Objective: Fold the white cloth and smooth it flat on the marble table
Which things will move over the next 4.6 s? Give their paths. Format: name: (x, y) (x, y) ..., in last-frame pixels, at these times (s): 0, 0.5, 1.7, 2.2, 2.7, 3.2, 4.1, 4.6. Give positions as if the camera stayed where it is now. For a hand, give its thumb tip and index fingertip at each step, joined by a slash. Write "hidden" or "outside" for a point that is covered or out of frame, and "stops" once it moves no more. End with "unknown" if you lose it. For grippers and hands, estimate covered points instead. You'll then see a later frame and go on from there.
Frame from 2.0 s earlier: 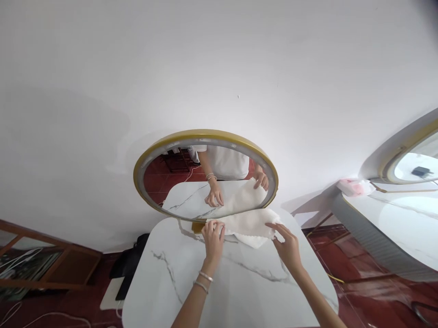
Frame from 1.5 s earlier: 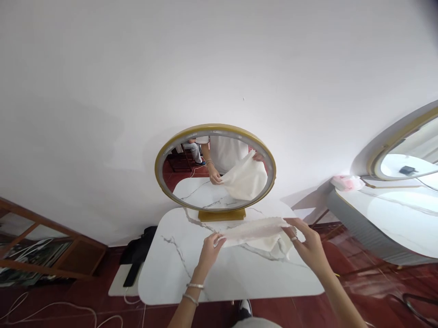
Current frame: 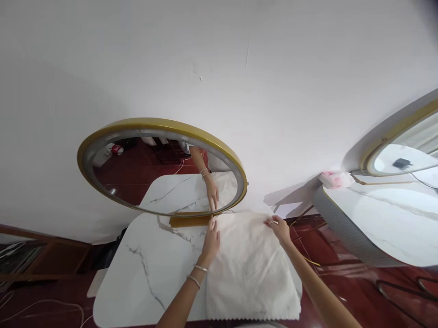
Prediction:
white cloth with scalloped edges: (250, 262) (246, 248) (250, 231) (254, 256) (251, 236) (256, 259) (229, 268) (174, 275)
left hand: (217, 233)/(221, 223) (231, 215)/(226, 208) unknown
right hand: (266, 219)/(267, 219) (244, 216)/(246, 206) (253, 210)/(254, 202) (268, 279)/(269, 258) (257, 229)/(258, 214) (266, 261)/(270, 242) (235, 240)/(237, 224) (187, 247)/(186, 232)

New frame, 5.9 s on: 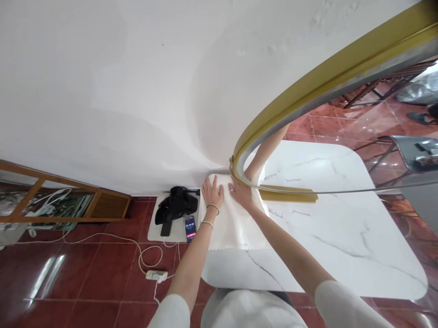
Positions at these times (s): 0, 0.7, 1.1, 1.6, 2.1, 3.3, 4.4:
white cloth with scalloped edges: (233, 215) (238, 237) (227, 207) (233, 246) (272, 250) hidden outside
left hand: (221, 187)/(217, 178) (221, 245)/(218, 228) (214, 207)/(212, 194) (215, 261)/(211, 246) (252, 252)/(254, 239) unknown
right hand: (231, 185)/(233, 179) (239, 248)/(236, 231) (228, 209)/(228, 197) (233, 276)/(229, 254) (268, 268)/(268, 250) unknown

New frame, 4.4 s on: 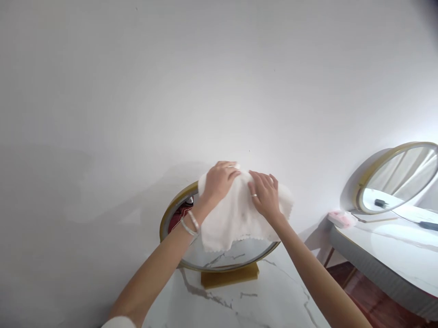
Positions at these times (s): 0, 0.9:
left hand: (247, 174)/(247, 175) (264, 185)/(268, 184)
right hand: (257, 186)/(254, 174) (272, 195)/(278, 187)

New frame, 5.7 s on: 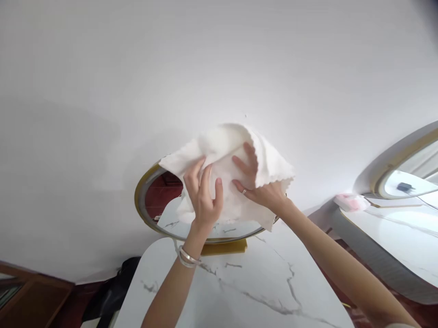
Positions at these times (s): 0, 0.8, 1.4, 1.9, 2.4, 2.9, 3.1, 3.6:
white cloth with scalloped edges: (229, 175) (259, 253) (259, 284) outside outside outside outside outside
left hand: (221, 182)/(216, 166) (245, 277)/(250, 259) (232, 293)/(228, 276) (209, 307)/(209, 310) (210, 327)/outside (194, 307)/(196, 304) outside outside

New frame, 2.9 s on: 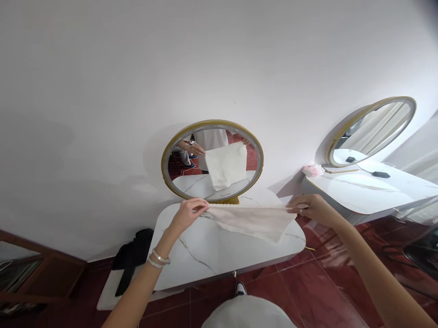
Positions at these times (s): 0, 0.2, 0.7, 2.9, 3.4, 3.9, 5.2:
white cloth with scalloped edges: (252, 220) (251, 221) (276, 272) (260, 214) (265, 215) (259, 205) (267, 227)
left hand: (209, 207)/(209, 211) (207, 212)/(206, 215) (224, 241)/(229, 250) (250, 198)/(252, 193) (249, 216)/(246, 205) (247, 201)/(248, 192) (260, 240)/(256, 225)
right hand: (287, 211)/(287, 211) (296, 212)/(292, 213) (327, 240)/(324, 244) (254, 196)/(251, 192) (270, 217)/(270, 204) (264, 201)/(263, 194) (275, 236)/(276, 220)

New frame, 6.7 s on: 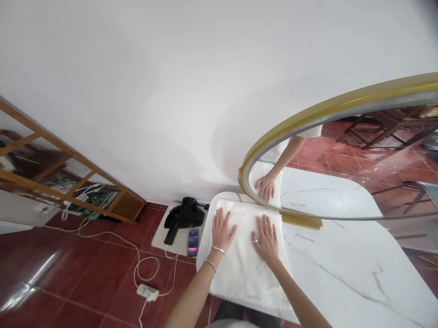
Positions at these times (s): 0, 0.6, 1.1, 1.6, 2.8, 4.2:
white cloth with scalloped edges: (245, 255) (239, 228) (236, 236) (229, 229) (231, 251) hidden
left hand: (234, 224)/(230, 211) (232, 203)/(227, 193) (229, 211)/(225, 199) (220, 227)/(214, 214) (214, 257)/(209, 244) unknown
right hand: (255, 231)/(259, 217) (243, 203)/(246, 196) (236, 218)/(236, 206) (228, 214)/(227, 213) (223, 266)/(222, 246) unknown

